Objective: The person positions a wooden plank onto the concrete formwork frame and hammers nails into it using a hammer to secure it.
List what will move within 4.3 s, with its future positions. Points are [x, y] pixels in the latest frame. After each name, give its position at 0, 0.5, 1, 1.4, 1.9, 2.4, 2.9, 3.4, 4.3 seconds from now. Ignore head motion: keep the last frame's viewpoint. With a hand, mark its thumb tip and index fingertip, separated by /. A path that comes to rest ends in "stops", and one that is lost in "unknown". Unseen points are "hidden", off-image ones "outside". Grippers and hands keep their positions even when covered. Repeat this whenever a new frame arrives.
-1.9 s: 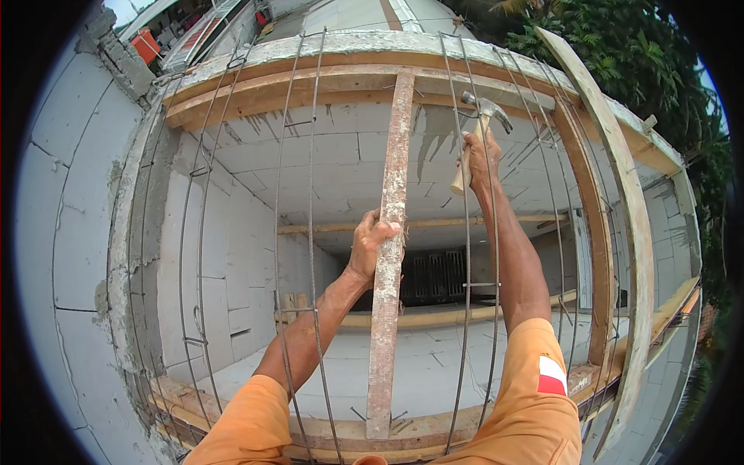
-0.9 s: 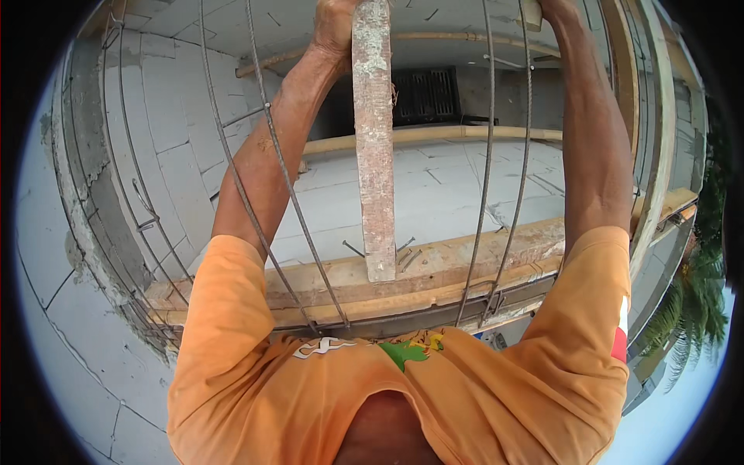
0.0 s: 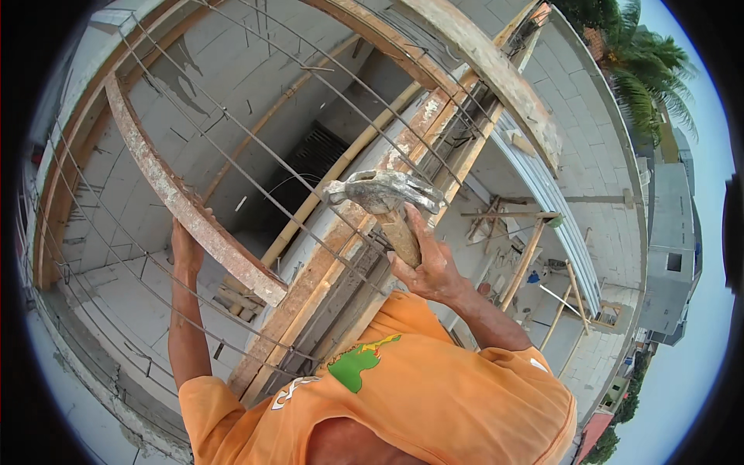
claw hammer with wooden handle: [393, 219] [420, 219] [415, 205] [410, 200] [405, 198] [401, 216] [397, 220] [398, 224] [378, 163]
ladder-shaped steel rebar pair: [291, 134] [291, 134] [291, 134] [291, 134] [291, 134] [291, 134] [291, 134] [291, 134] [273, 170]
left hand: [177, 209]/[197, 201] [279, 385]/[233, 360] [323, 384]/[262, 383] [326, 382]/[263, 378] [308, 383]/[268, 377] [324, 382]/[268, 381] [256, 376]/[212, 369] [187, 187]/[155, 206] [260, 155]/[277, 151]
right hand: [393, 262]/[408, 207] [408, 253]/[427, 218] [413, 244]/[421, 204] [415, 240]/[413, 201] [416, 228]/[413, 192] [414, 248]/[411, 210] [408, 255]/[407, 214] [408, 259]/[408, 217] [372, 197]/[376, 161]

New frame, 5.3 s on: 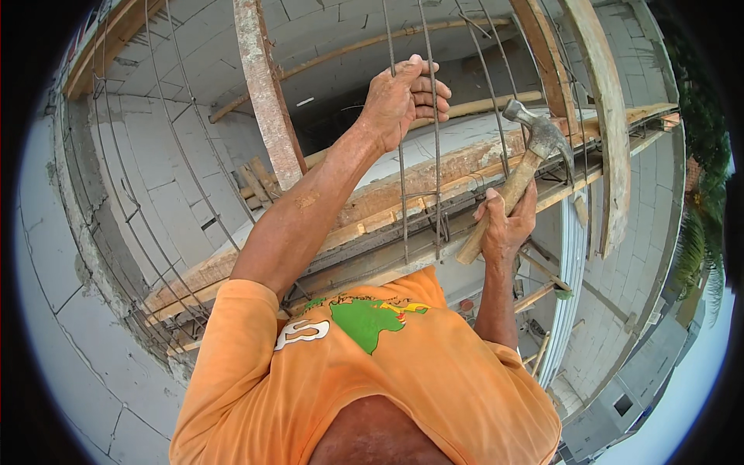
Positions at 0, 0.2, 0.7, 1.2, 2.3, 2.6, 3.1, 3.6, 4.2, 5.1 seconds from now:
claw hammer with wooden handle: [521, 174] [516, 172] [503, 165] [407, 130] [377, 116] [379, 177] [385, 245] [378, 231] [416, 160] [390, 129]
reddish cement-stained wooden plank: [256, 52] [256, 52] [256, 52] [256, 52] [256, 52] [256, 52] [268, 83] [269, 81] [269, 89] [271, 91]
ladder-shaped steel rebar pair: [414, 81] [408, 77] [343, 44] stops
left hand: [415, 57]/[436, 70] [411, 54]/[432, 68] [192, 52]/[182, 47] [154, 139]/[161, 133] [172, 126]/[194, 110] [228, 94]/[270, 83] [281, 91]/[290, 75] [284, 93]/[292, 75] [281, 97]/[286, 79] [281, 99]/[291, 82]
right hand: [491, 190]/[521, 165] [486, 191]/[516, 166] [473, 196]/[506, 159] [409, 185]/[417, 121] [388, 168]/[383, 100] [394, 234]/[382, 169] [383, 271]/[366, 242] [387, 271]/[383, 243] [407, 210]/[433, 138] [384, 164]/[395, 108]

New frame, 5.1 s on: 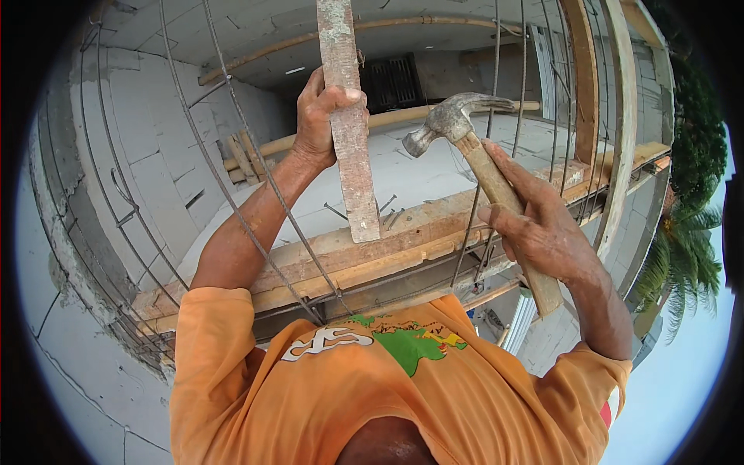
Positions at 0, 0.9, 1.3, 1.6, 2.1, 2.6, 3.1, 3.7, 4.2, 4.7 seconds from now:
claw hammer with wooden handle: [488, 177] outside outside outside outside outside outside [505, 7] [501, 212] [494, 219]
reddish cement-stained wooden plank: [342, 81] [338, 18] [336, 1] [337, 1] outside [327, 2] [340, 15] [342, 50] [338, 29] [321, 28]
left hand: [352, 95]/[354, 72] [354, 99]/[356, 72] [352, 100]/[346, 74] [356, 102]/[344, 68] [352, 98]/[346, 72] [352, 103]/[348, 78] [359, 99]/[349, 71] [356, 90]/[347, 68] [356, 87]/[350, 69] [191, 92]/[210, 80]
right hand: [486, 217]/[488, 150] outside outside outside outside outside outside [481, 14]/outside [471, 249]/[517, 207] [473, 249]/[508, 216]

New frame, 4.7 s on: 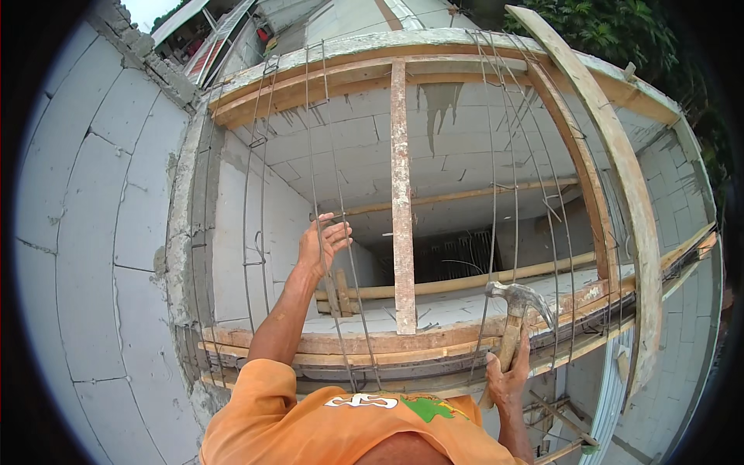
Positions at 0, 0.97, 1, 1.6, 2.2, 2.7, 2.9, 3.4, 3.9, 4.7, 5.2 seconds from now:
claw hammer with wooden handle: [511, 331] [518, 329] [519, 331] [515, 333] [526, 274] [461, 117] [436, 74] [421, 91] [372, 74] [377, 90] [385, 92]
reddish cement-stained wooden plank: [401, 198] [402, 187] [403, 187] [400, 190] [406, 192] [416, 186] [415, 189] [417, 191] [418, 188] [419, 179] [422, 184]
left hand: [320, 216]/[332, 214] [422, 184]/[397, 175] [421, 183]/[399, 175] [415, 181]/[410, 179] [416, 180]/[393, 171] [423, 182]/[400, 170] [423, 185]/[401, 173] [425, 182]/[409, 176] [426, 181]/[406, 173] [430, 179]/[410, 173] [437, 182]/[414, 172]
right hand: [493, 357]/[523, 328] [497, 356]/[528, 330] [496, 356]/[526, 329] [492, 357]/[524, 328] [510, 310]/[535, 270] [459, 142]/[465, 101] [434, 94]/[442, 56] [427, 104]/[419, 71] [397, 80]/[370, 72] [393, 92]/[376, 84] [403, 101]/[386, 86]

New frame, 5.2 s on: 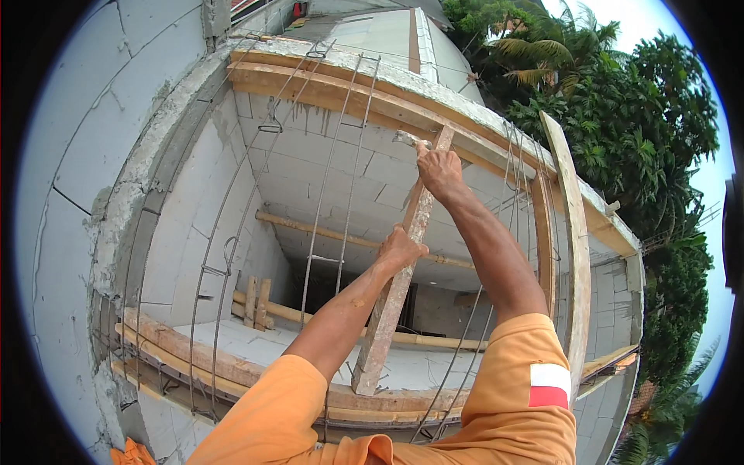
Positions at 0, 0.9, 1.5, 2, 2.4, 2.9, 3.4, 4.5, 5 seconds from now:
claw hammer with wooden handle: [416, 146] [551, 251] [484, 416] [475, 419] [480, 417] [502, 436] [483, 448] [548, 390] [521, 377]
reddish cement-stained wooden plank: [406, 248] [434, 231] [335, 150] [304, 175] [299, 199] [309, 215] [299, 231] [311, 217] [292, 151]
left hand: [423, 254]/[400, 233] [449, 239]/[441, 216] [354, 44]/[379, 47] [290, 109]/[322, 103] [276, 150]/[297, 128] [279, 164]/[295, 150] [263, 175]/[275, 166] [275, 156]/[300, 150] [318, 157]/[323, 131]
right hand: [429, 165]/[420, 141] [532, 280]/[565, 243] [460, 433]/[490, 415] [449, 430]/[471, 416] [455, 427]/[484, 417] [470, 445]/[504, 432] [456, 455]/[472, 443] [545, 424]/[539, 358] [511, 375]/[520, 362]

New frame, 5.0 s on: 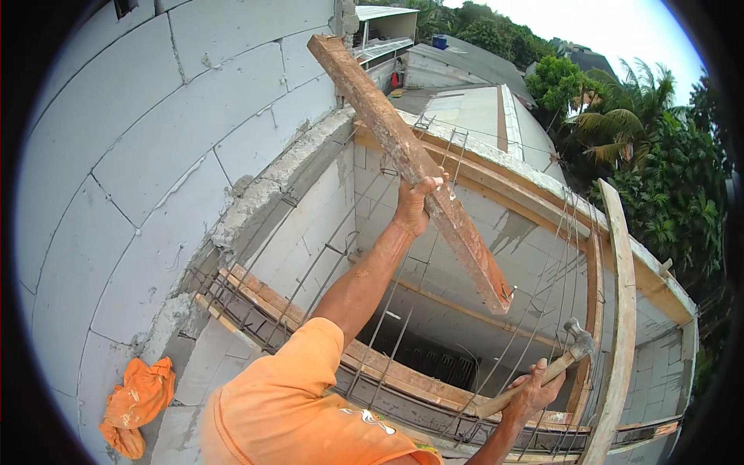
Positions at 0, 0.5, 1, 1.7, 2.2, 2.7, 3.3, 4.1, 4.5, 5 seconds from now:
claw hammer with wooden handle: [556, 367] [540, 354] [621, 336] [623, 307] [616, 303] [612, 333] [619, 360] [623, 345] [596, 333] [591, 352]
reddish cement-stained wooden plank: [418, 174] [444, 178] [494, 235] [515, 296] [517, 310] [502, 316] [476, 315] [468, 304] [465, 302] [474, 297]
left hand: [434, 177]/[436, 168] [465, 230]/[451, 201] [470, 277]/[468, 243] [458, 319]/[479, 290] [475, 338]/[498, 293] [510, 343]/[521, 305] [496, 334]/[506, 304] [489, 326]/[500, 297] [486, 325]/[496, 295] [483, 321]/[491, 287]
right hand: [546, 357]/[556, 359] [525, 352]/[537, 350] [591, 332]/[619, 314] [585, 307]/[615, 291] [577, 306]/[606, 293] [586, 344]/[607, 326] [585, 368]/[607, 352] [595, 356]/[614, 347] [573, 352]/[588, 347] [567, 357]/[574, 354]

